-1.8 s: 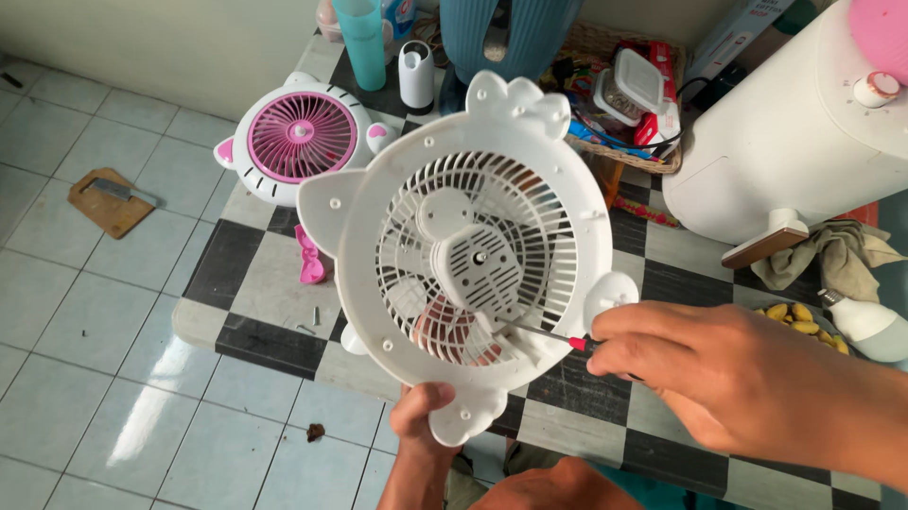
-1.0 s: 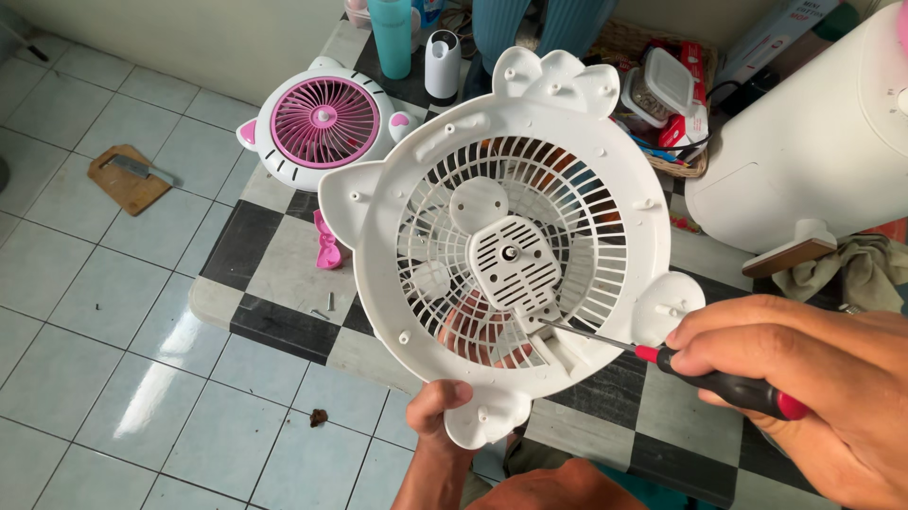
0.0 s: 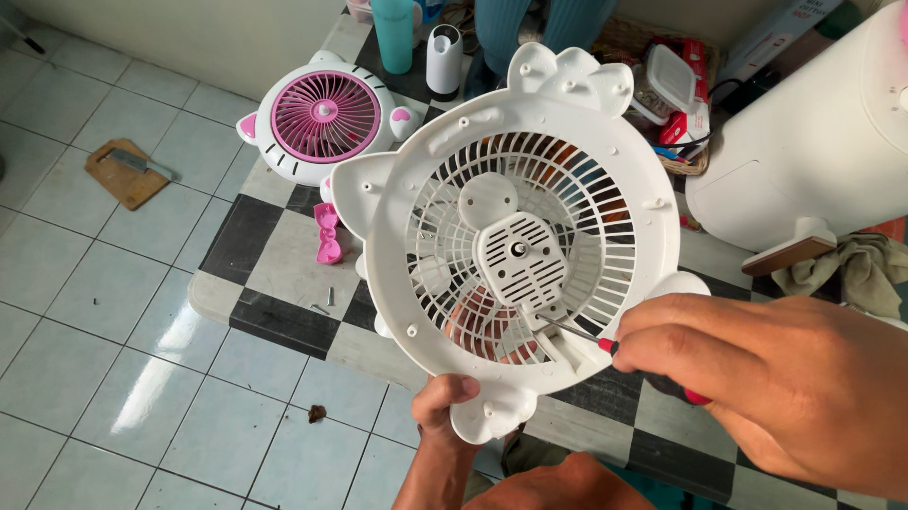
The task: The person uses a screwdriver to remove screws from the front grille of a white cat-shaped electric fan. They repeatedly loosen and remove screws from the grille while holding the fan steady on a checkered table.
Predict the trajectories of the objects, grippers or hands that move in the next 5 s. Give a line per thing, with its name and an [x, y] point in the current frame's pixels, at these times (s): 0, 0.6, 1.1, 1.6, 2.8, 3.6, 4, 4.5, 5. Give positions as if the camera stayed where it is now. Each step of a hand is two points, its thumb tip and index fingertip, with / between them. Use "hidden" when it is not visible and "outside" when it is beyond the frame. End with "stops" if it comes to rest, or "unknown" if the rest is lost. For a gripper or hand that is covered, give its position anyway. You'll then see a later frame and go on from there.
white cat-shaped fan grille housing: [518, 244] [520, 244] [518, 243] [522, 244] [528, 240] [509, 247] [508, 247] [518, 261] [523, 263]
red and black screwdriver: [610, 346] [610, 338] [603, 337] [608, 334] [613, 334] [610, 322] [609, 323] [606, 343] [591, 330]
left hand: [465, 384]/[500, 279] [466, 386]/[497, 282] [464, 382]/[495, 280] [472, 381]/[497, 284] [474, 378]/[499, 278] [485, 372]/[487, 287] [490, 368]/[471, 278] [500, 377]/[478, 289] [509, 376]/[481, 290]
right hand: [703, 395]/[632, 352] [707, 380]/[636, 336] [691, 383]/[630, 342] [650, 388]/[639, 335] [722, 387]/[634, 337] [636, 342]/[636, 327] [623, 345]/[603, 320] [622, 354]/[610, 350] [648, 354]/[601, 331]

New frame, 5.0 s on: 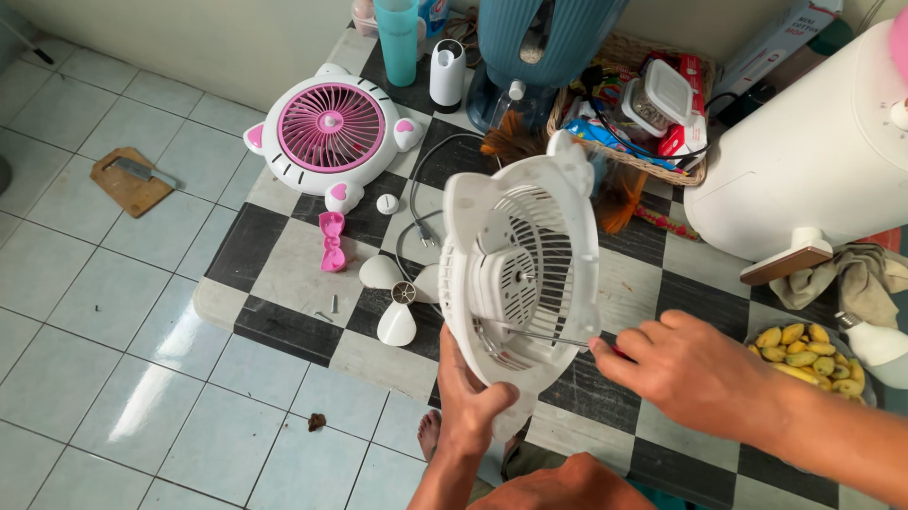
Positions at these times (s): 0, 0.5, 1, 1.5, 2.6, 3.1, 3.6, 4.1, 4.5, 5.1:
white cat-shaped fan grille housing: [516, 278] [527, 274] [525, 273] [540, 277] [600, 280] [542, 268] [550, 281] [549, 286] [537, 298] [545, 302]
red and black screwdriver: [585, 344] [591, 268] [548, 250] [594, 259] hidden [579, 286] [599, 260] [596, 255] [660, 274] [639, 308]
left hand: [503, 391]/[475, 304] [524, 390]/[485, 302] [533, 386]/[491, 310] [549, 399]/[485, 304] [581, 399]/[472, 311] [537, 396]/[486, 300] [462, 375]/[492, 299] [466, 368]/[496, 312] [466, 358]/[495, 332] [473, 336]/[486, 328]
right hand: [641, 369]/[594, 345] [560, 310]/[589, 289] [501, 295]/[524, 273] [530, 295]/[542, 263] [536, 296]/[533, 268] [528, 287]/[532, 261] [560, 286]/[560, 266] [564, 281]/[569, 271] [619, 294]/[639, 289] [612, 327]/[602, 327]

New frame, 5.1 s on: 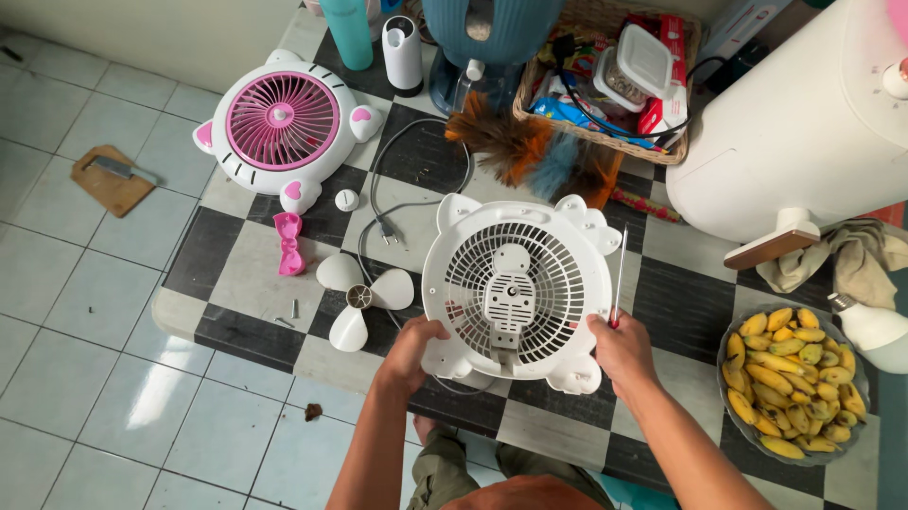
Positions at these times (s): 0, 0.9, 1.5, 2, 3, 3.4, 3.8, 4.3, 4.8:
red and black screwdriver: [619, 295] [613, 300] [508, 273] [554, 269] [663, 333] [670, 310] [657, 269] [579, 237] [576, 242]
left hand: [440, 333]/[457, 322] [441, 322]/[454, 316] [396, 366]/[403, 346] [328, 339]/[336, 323] [529, 318]/[510, 272] [526, 313]/[507, 269] [508, 320]/[492, 281] [409, 269]/[409, 259] [399, 195]/[399, 185]
right hand: [589, 316]/[580, 316] [595, 318]/[606, 318] [505, 291]/[516, 289] [530, 296]/[533, 295] [623, 349]/[620, 348] [631, 320]/[629, 320] [619, 279]/[616, 279] [540, 252]/[536, 254] [531, 260]/[528, 261]

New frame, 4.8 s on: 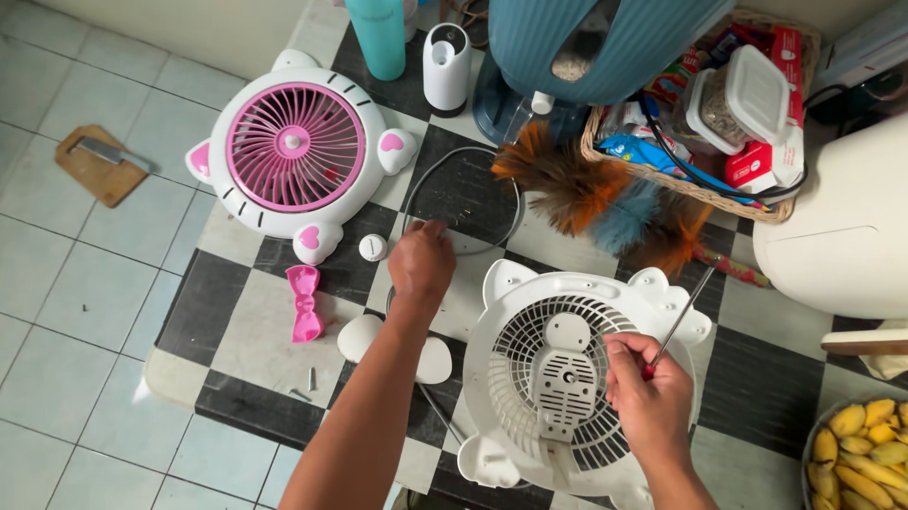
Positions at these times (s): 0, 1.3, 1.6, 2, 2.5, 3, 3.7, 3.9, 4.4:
red and black screwdriver: [672, 331] [638, 406] [561, 373] [583, 372] [619, 373] [536, 355] [770, 346] [745, 373] [715, 407]
left hand: [445, 238]/[445, 225] [470, 390]/[466, 382] [489, 436]/[487, 428] [511, 448]/[509, 445] [512, 429]/[506, 416] [567, 456]/[579, 452] [539, 428]/[538, 424] [551, 445]/[554, 438] [556, 437]/[561, 442]
right hand: [612, 345]/[605, 343] [609, 395]/[602, 381] [555, 378]/[558, 364] [574, 365]/[578, 365] [607, 376]/[595, 352] [576, 362]/[571, 361] [745, 363]/[749, 369] [716, 389]/[722, 401] [691, 423]/[691, 432]

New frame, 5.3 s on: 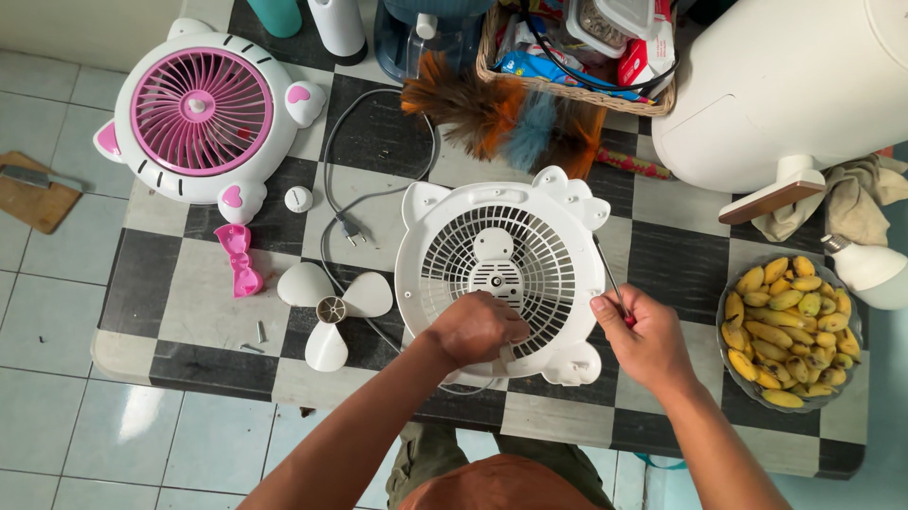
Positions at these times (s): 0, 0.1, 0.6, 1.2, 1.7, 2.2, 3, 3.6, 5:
white cat-shaped fan grille housing: [501, 279] [501, 279] [501, 279] [501, 279] [501, 279] [501, 279] [501, 279] [521, 275] [525, 269]
red and black screwdriver: [616, 289] [616, 290] [623, 298] [624, 302] [557, 307] [552, 327] [570, 290] [569, 296] [516, 355]
left hand: [503, 334]/[510, 336] [501, 337]/[516, 335] [503, 334]/[520, 331] [505, 334]/[523, 334] [517, 323]/[515, 288] [511, 332]/[497, 315] [499, 376]/[500, 386] [524, 368]/[522, 360] [530, 364]/[526, 365]
right hand: [594, 301]/[599, 315] [595, 302]/[600, 316] [600, 307]/[604, 321] [602, 312]/[603, 325] [529, 329]/[530, 322] [525, 341]/[529, 330] [565, 323]/[572, 319] [567, 330]/[571, 326] [536, 334]/[535, 329]

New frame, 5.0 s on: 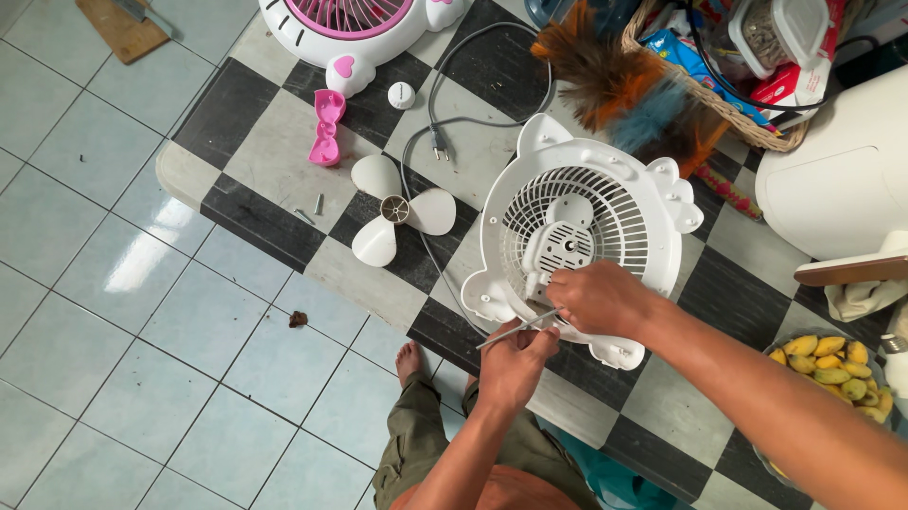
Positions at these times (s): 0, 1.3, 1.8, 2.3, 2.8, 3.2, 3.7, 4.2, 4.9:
red and black screwdriver: [536, 322] [655, 285] [684, 314] [659, 292] [626, 305] [619, 307] [608, 307] [606, 299] [602, 294]
left hand: [553, 329]/[544, 333] [545, 331]/[537, 327] [540, 328]/[532, 326] [540, 328]/[531, 325] [544, 328]/[534, 325] [544, 329]/[535, 327] [544, 328]/[535, 325] [543, 330]/[533, 322] [577, 315]/[581, 282]
right hand: [563, 309]/[564, 304] [659, 312]/[658, 291] [713, 342]/[716, 313] [667, 306]/[683, 279] [625, 315]/[641, 289] [616, 319]/[630, 293] [603, 324]/[613, 296] [605, 315]/[602, 277] [585, 304]/[620, 291]

